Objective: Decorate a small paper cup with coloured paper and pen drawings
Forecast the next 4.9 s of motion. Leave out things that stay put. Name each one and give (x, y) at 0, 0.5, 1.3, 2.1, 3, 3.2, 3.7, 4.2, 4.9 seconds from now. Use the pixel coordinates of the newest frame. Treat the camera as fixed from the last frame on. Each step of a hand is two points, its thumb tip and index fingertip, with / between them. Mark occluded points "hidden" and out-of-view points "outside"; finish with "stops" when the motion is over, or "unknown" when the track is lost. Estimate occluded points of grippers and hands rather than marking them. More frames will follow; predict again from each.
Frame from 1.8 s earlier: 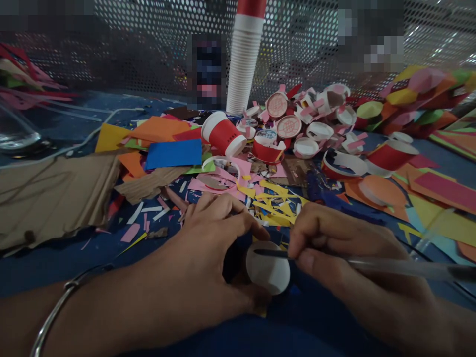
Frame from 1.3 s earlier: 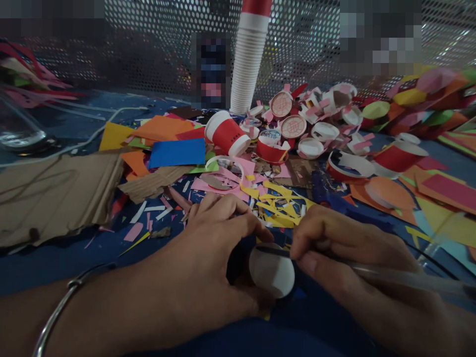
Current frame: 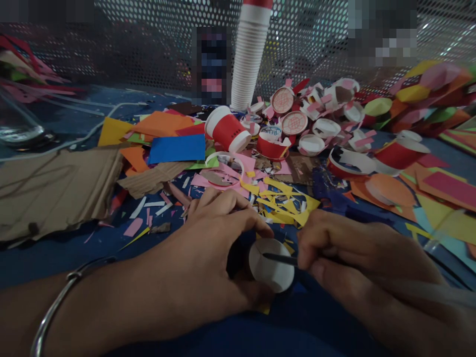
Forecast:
clear pen with black tip: (373, 279) (371, 277) (375, 271) (383, 280) (381, 283) (379, 286) (377, 288) (376, 289) (380, 283)
right hand: (318, 260)/(312, 281) (315, 260)/(311, 280) (315, 253)/(315, 273) (323, 252)/(324, 275) (323, 255)/(324, 279) (317, 256)/(322, 281) (318, 262)/(322, 287) stops

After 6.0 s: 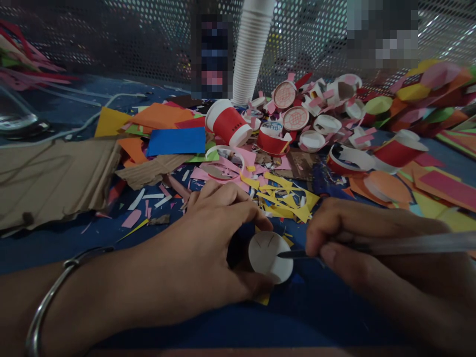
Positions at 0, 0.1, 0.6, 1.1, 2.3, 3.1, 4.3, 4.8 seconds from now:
clear pen with black tip: (385, 247) (385, 248) (384, 258) (384, 260) (385, 255) (394, 245) (380, 257) (386, 249)
right hand: (320, 246)/(317, 267) (320, 247)/(317, 268) (317, 251)/(314, 267) (319, 251)/(317, 270) (311, 255)/(324, 274) (324, 244)/(329, 272) (312, 251)/(318, 277) (314, 251)/(328, 288)

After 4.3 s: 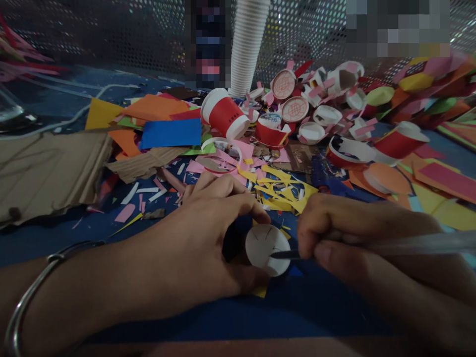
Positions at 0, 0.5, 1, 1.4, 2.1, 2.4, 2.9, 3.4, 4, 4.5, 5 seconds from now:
clear pen with black tip: (379, 247) (385, 239) (376, 237) (374, 239) (372, 239) (370, 241) (371, 240) (371, 230) (368, 234) (374, 232) (378, 240)
right hand: (309, 243)/(314, 269) (311, 242)/(324, 280) (307, 239)/(309, 264) (302, 240)/(304, 261) (300, 238)/(302, 263) (296, 240)/(296, 264) (296, 238)/(293, 261) (293, 227)/(292, 250) (290, 232)/(284, 251) (303, 227)/(297, 250) (305, 240)/(307, 265)

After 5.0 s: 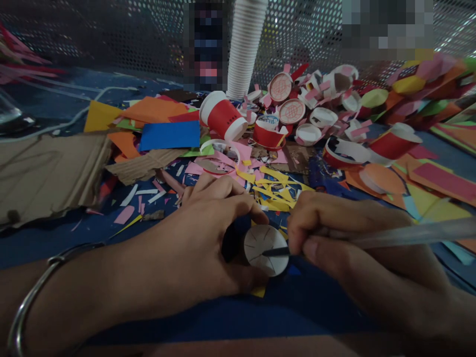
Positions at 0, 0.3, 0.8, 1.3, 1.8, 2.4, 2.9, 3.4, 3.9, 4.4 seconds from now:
clear pen with black tip: (372, 239) (369, 239) (369, 237) (373, 236) (376, 237) (377, 241) (380, 247) (374, 241) (370, 237) (367, 236)
right hand: (303, 240)/(305, 264) (299, 236)/(298, 260) (297, 236)/(297, 255) (300, 232)/(303, 253) (303, 236)/(309, 255) (308, 239)/(314, 263) (312, 242)/(317, 267) (306, 240)/(314, 271) (299, 236)/(302, 262) (297, 233)/(296, 258)

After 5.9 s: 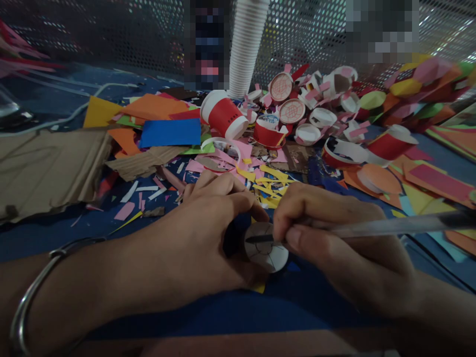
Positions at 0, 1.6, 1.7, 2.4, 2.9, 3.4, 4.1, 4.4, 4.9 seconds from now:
clear pen with black tip: (357, 229) (357, 233) (360, 233) (365, 226) (362, 222) (361, 225) (363, 224) (361, 226) (365, 224)
right hand: (283, 230)/(283, 248) (289, 232)/(284, 251) (294, 231)/(291, 252) (300, 224)/(298, 246) (295, 217)/(289, 237) (296, 220)/(290, 238) (297, 220)/(294, 240) (293, 218)/(290, 239) (301, 222)/(301, 248)

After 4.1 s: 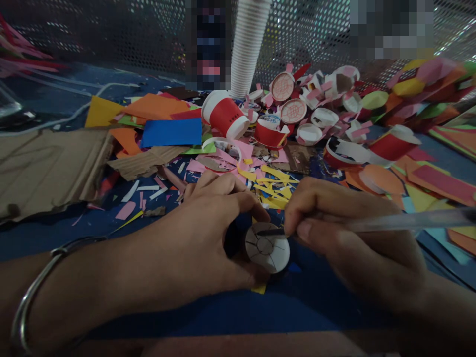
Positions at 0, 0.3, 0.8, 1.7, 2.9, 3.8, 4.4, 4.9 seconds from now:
clear pen with black tip: (366, 224) (364, 226) (368, 224) (373, 219) (379, 227) (378, 222) (393, 214) (387, 209)
small paper cup with white round base: (268, 248) (267, 248) (267, 248) (267, 248) (267, 247) (267, 247) (262, 241) (257, 242)
left hand: (266, 271)/(267, 232) (267, 268)/(263, 232) (267, 272)/(268, 231) (263, 269)/(266, 228) (263, 270)/(265, 230) (263, 267)/(264, 231) (262, 265)/(255, 223) (266, 269)/(260, 220)
right hand: (299, 220)/(296, 241) (295, 218)/(291, 239) (302, 223)/(302, 248) (311, 218)/(304, 240) (308, 220)/(309, 241) (306, 219)/(307, 236) (322, 208)/(311, 223) (318, 203)/(305, 227)

